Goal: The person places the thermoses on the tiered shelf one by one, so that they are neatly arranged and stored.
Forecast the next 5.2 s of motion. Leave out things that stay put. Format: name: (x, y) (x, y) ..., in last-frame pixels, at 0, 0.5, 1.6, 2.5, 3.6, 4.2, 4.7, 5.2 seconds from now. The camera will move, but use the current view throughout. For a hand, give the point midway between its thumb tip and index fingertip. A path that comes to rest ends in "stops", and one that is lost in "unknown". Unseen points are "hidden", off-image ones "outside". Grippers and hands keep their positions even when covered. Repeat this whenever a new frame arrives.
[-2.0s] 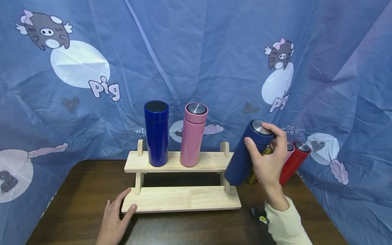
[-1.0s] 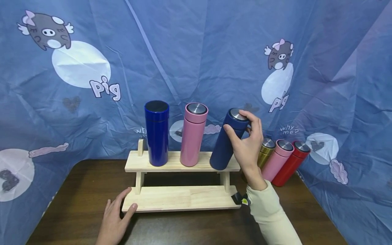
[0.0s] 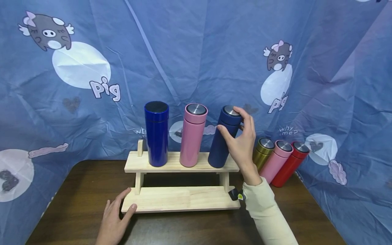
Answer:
right hand: (223, 117) (225, 117) (242, 132) (270, 144) (295, 149) (292, 150) stops

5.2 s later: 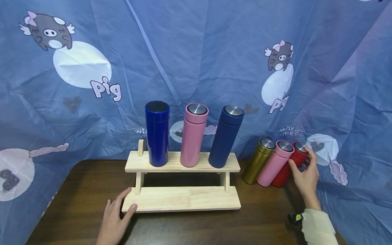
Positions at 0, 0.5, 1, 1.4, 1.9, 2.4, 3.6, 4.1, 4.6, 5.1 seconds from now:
red thermos: (290, 165) (293, 167) (295, 172) (297, 177) (292, 181) (271, 185) (219, 185) (201, 181) (186, 180) (172, 182)
right hand: (291, 152) (294, 156) (298, 161) (302, 165) (299, 168) (276, 169) (222, 166) (205, 162) (188, 162) (172, 163)

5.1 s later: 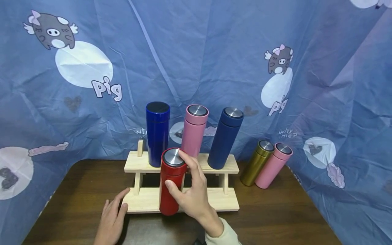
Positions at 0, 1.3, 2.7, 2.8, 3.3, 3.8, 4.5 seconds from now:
red thermos: (172, 182) (156, 179) stops
right hand: (172, 164) (156, 163) (155, 164) (155, 164) (169, 161) (201, 156) (237, 152)

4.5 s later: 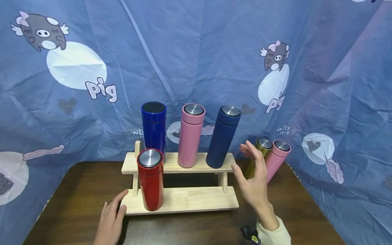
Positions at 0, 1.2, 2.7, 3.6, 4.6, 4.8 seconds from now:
right hand: (235, 150) (280, 146) (273, 152) (277, 153) (279, 154) (281, 153)

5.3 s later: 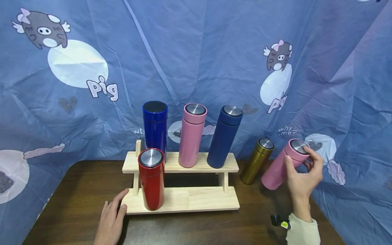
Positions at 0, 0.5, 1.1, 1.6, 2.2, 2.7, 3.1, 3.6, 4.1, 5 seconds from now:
pink thermos: (284, 165) (276, 167) (251, 173) (234, 178) (218, 182) (200, 181) (194, 180) (191, 180) stops
right hand: (289, 150) (283, 152) (256, 158) (237, 164) (218, 167) (202, 167) (194, 166) (192, 166) (192, 164) (200, 159)

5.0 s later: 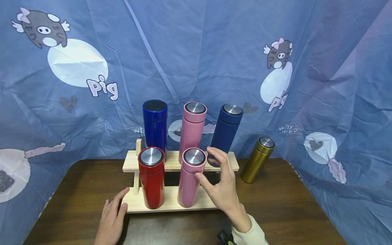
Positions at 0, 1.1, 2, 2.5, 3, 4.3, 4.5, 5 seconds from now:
right hand: (200, 158) (255, 140) (265, 142) (261, 145) (259, 146) (260, 147) (261, 146) (266, 143)

